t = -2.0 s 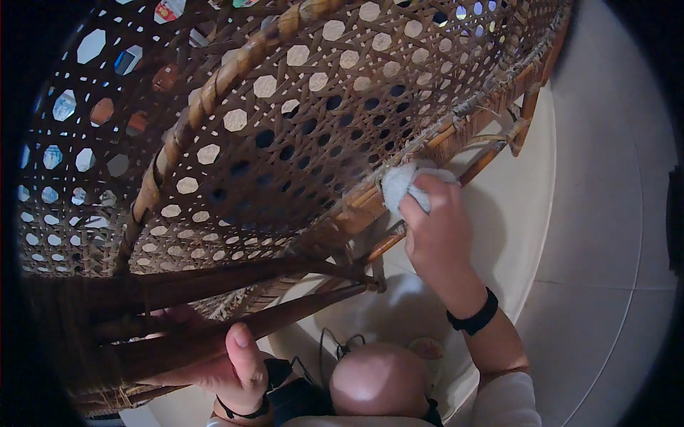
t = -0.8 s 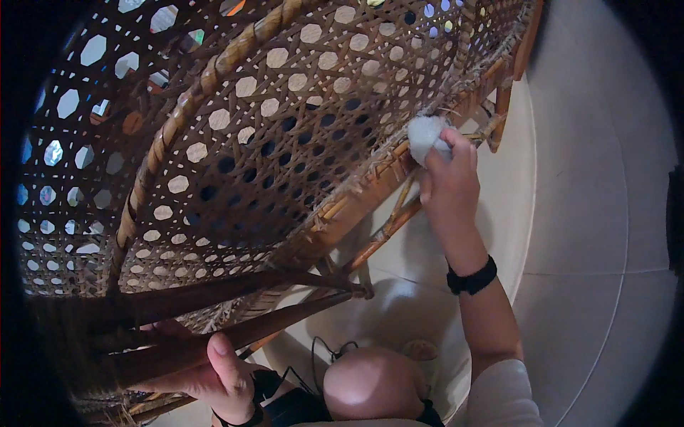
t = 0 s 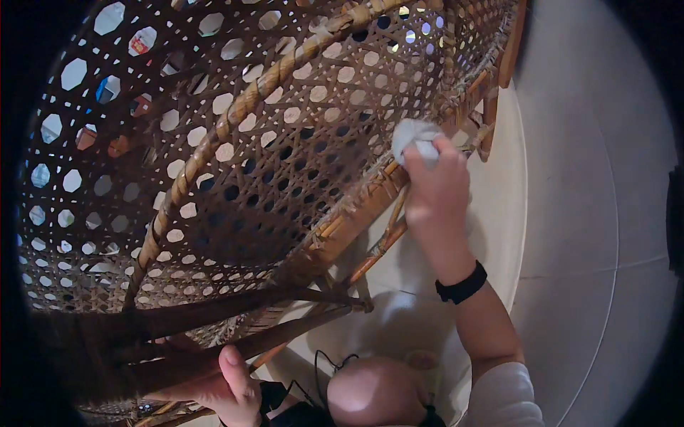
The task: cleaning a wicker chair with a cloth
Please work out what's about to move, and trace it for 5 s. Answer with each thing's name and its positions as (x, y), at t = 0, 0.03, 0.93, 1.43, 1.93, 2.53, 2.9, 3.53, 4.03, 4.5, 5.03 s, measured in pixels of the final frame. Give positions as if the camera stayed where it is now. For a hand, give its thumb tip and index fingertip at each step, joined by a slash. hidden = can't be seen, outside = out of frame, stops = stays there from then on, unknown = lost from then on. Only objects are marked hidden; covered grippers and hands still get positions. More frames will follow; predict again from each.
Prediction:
light grey cleaning cloth: (415, 141) (414, 144) (348, 181) (215, 139) (222, 183) (215, 224) (296, 233) (372, 253) (351, 274) (342, 276) (384, 322)
left hand: (198, 354)/(125, 371) (200, 354)/(126, 371) (230, 346)/(137, 364) (240, 354)/(139, 369) (248, 353)/(201, 340) (251, 357)/(202, 331) (254, 359)/(173, 347) (296, 419)/(233, 421) (354, 329)/(336, 324) (278, 323)/(295, 352) (316, 381)/(309, 380)
right hand: (426, 181)/(414, 154) (425, 181)/(413, 155) (349, 211)/(349, 186) (192, 207)/(177, 181) (221, 252)/(198, 231) (180, 279)/(150, 265) (275, 283)/(247, 268) (386, 275)/(369, 214) (383, 265)/(358, 250) (375, 272)/(395, 215) (443, 273)/(385, 266)

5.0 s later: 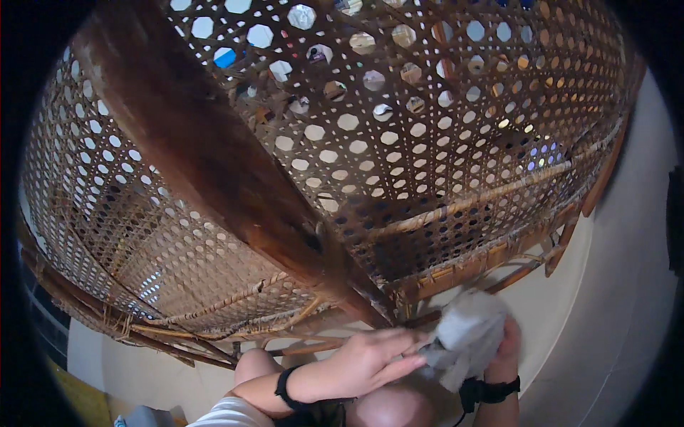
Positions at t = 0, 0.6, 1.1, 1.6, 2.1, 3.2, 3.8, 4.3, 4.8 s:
light grey cleaning cloth: (466, 333) (501, 199) (327, 312) (239, 218) hidden (193, 197) (294, 346) (405, 374) (380, 381)
left hand: (414, 354)/(400, 356) (211, 341)/(210, 330) (204, 345)/(195, 318) (202, 325)/(198, 299) (203, 330)/(194, 305) (197, 343)/(185, 321) (261, 412)/(260, 368) (350, 357)/(371, 366) (310, 372)/(324, 362)
right hand: (506, 319)/(472, 306) (478, 227)/(498, 183) (366, 252)/(347, 190) (284, 292)/(216, 221) unknown

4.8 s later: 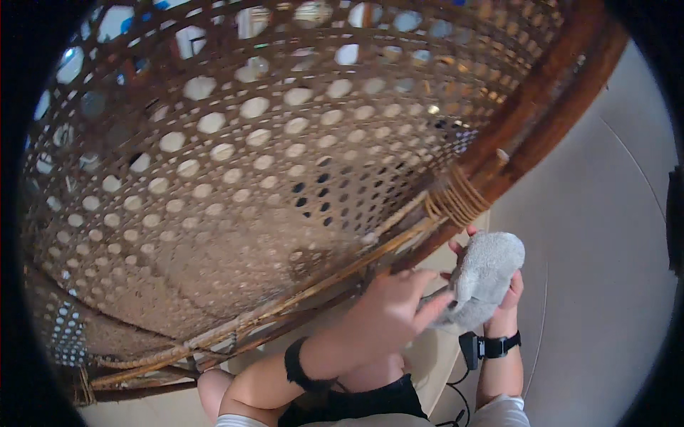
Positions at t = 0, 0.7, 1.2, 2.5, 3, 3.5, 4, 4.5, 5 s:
light grey cleaning cloth: (483, 275) (292, 300) (274, 376) (230, 334) (279, 376) (273, 340) (272, 373) (357, 381) (268, 383)
right hand: (511, 268)/(479, 242) (296, 335)/(285, 286) (276, 344)/(282, 315) (226, 358)/(202, 347) (305, 373)/(283, 329) (289, 349)/(273, 316) (281, 367)/(268, 335) (392, 366)/(384, 316) (299, 395)/(296, 375)

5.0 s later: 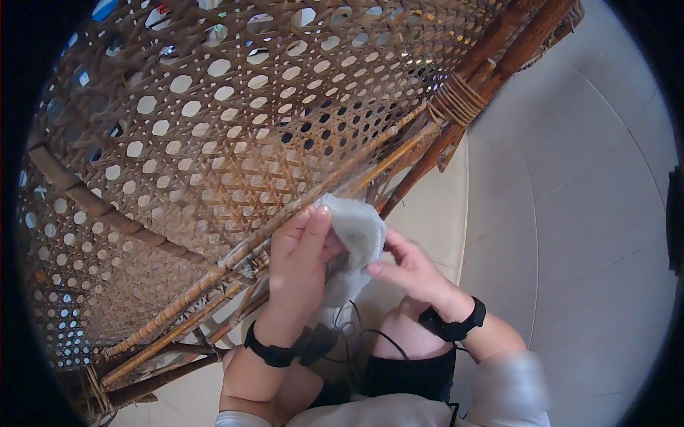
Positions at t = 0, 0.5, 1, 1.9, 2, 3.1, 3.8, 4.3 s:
light grey cleaning cloth: (351, 243) (422, 221) (375, 156) (207, 156) (130, 142) (211, 166) (458, 49) (301, 140)
left hand: (321, 210)/(338, 209) (369, 271)/(353, 269) unknown
right hand: (374, 255)/(364, 241) (465, 200)/(429, 146) (373, 200)/(372, 164) (241, 258)/(228, 125) (158, 296)/(181, 20) (255, 197)/(222, 181) unknown

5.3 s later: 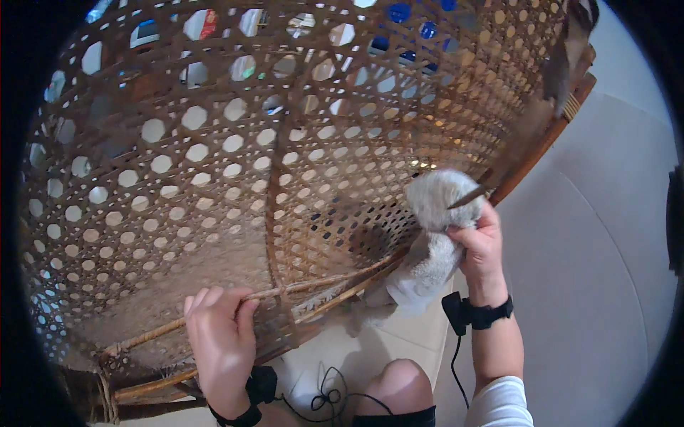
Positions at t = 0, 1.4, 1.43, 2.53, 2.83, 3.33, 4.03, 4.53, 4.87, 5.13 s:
light grey cleaning cloth: (440, 219) (343, 218) (347, 204) (381, 285) (418, 281) (389, 306) (385, 331) (366, 281) (312, 253) (269, 302)
left hand: (251, 305)/(243, 298) (138, 357)/(113, 310) (131, 381)/(107, 341) (268, 386)/(243, 363) (402, 338)/(367, 301) (359, 309)/(356, 318) (333, 329)/(297, 287) (354, 351)/(353, 306) (344, 343)/(345, 303) (332, 349)/(338, 301)
right hand: (450, 232)/(445, 196) (348, 256)/(339, 210) (347, 243)/(339, 192) (391, 322)/(376, 251) (459, 288)/(420, 243) (422, 279)/(417, 255) (406, 312)/(383, 304) (370, 290)/(387, 265) (310, 285)/(307, 250) (284, 334)/(261, 318)

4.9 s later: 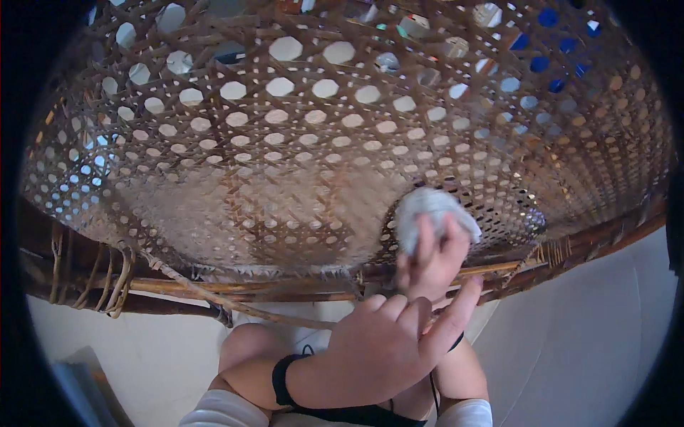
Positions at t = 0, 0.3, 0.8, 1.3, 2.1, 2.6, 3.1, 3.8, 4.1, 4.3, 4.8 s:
light grey cleaning cloth: (433, 217) (358, 246) (427, 296) (422, 250) (407, 295) (377, 297) (415, 302) (417, 283) (451, 322) (467, 322) (460, 309)
left hand: (435, 320)/(466, 280) (420, 322)/(461, 275) (405, 277)/(405, 202) (374, 276)/(390, 221) (370, 268)/(378, 216) (375, 265)/(383, 213) (378, 262)/(376, 211) (370, 262)/(375, 212) (394, 277)/(409, 206) (435, 354)/(450, 329) (449, 307)/(449, 310)
right hand: (412, 247)/(432, 212) (355, 284)/(341, 257) (445, 293)/(432, 264) (417, 279)/(425, 250) (411, 326)/(408, 299) (390, 318)/(383, 296) (439, 290)/(449, 267) (428, 295)/(431, 268) (465, 326)/(462, 297) (494, 329)/(496, 293) (481, 304)/(477, 285)

